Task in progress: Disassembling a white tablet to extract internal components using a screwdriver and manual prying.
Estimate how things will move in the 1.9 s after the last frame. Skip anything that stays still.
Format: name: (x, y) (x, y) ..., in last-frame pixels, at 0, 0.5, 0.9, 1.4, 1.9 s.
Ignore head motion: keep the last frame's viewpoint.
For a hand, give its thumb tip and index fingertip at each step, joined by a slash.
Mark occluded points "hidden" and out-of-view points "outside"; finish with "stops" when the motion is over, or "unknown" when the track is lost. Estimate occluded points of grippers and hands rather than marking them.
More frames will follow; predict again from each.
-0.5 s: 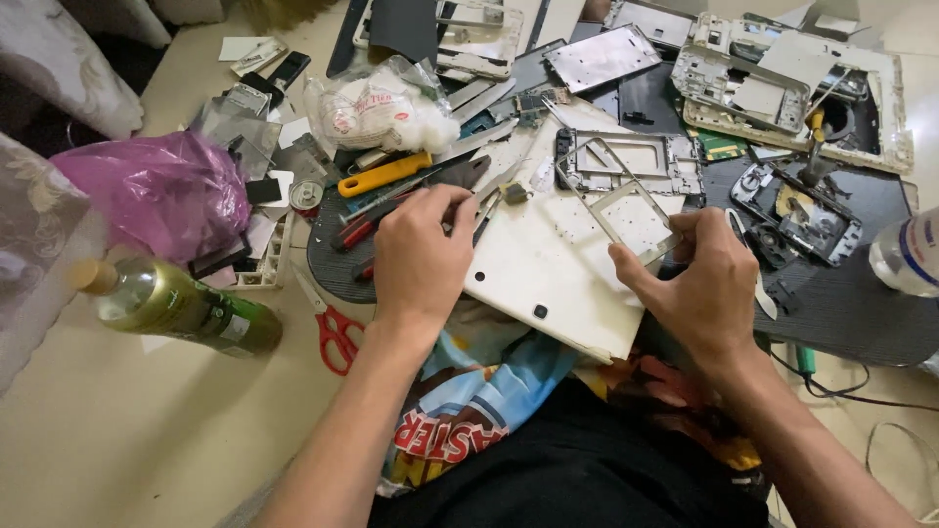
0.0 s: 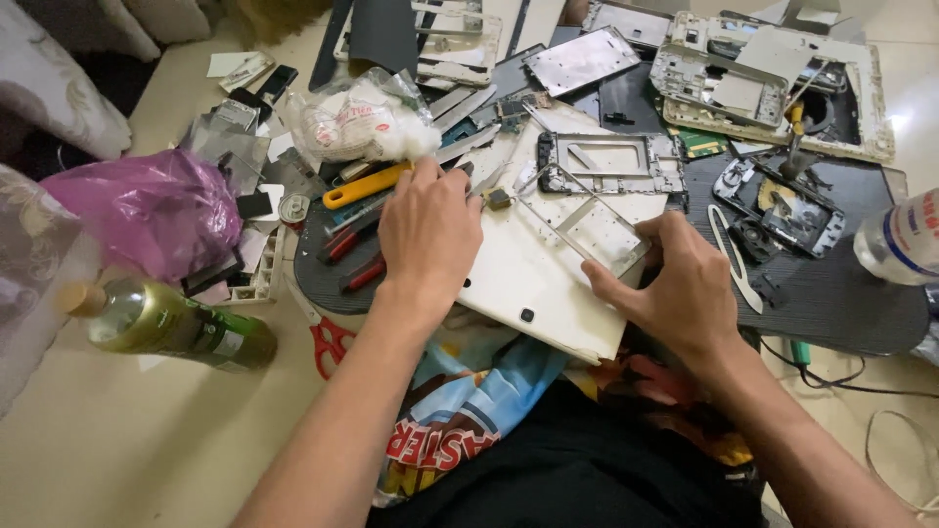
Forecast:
left hand: (473, 198)/(463, 189) (506, 195)/(502, 187) (564, 218)/(545, 231) (575, 222)/(558, 232) (570, 220)/(556, 232)

